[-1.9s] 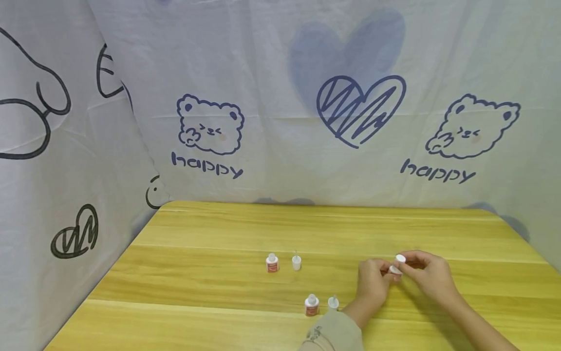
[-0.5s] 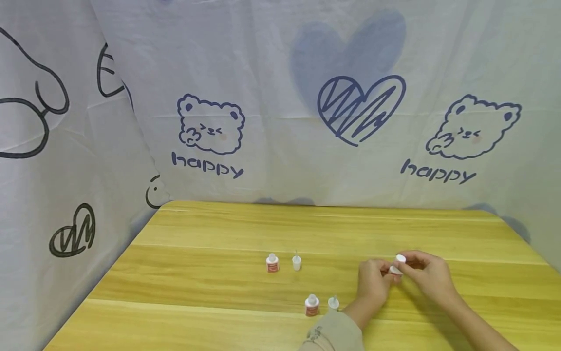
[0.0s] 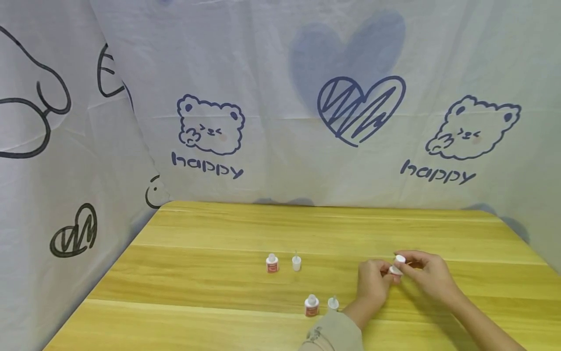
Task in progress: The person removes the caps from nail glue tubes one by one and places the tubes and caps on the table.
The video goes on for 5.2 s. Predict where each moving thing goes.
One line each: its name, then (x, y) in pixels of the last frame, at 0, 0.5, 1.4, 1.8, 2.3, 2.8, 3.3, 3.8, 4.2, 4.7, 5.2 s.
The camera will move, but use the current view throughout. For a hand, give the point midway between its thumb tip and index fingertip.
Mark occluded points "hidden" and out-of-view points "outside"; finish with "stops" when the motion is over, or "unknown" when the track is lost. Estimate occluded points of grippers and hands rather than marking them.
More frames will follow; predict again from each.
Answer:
white brush cap: (399, 261) (399, 261) (400, 260) (402, 258) (402, 257) (405, 258) (409, 258) (414, 261) (417, 265) (420, 270) (421, 274)
right hand: (388, 254) (387, 254) (389, 255) (390, 252) (390, 253) (390, 254) (395, 256) (399, 261) (402, 264) (405, 267) (407, 271)

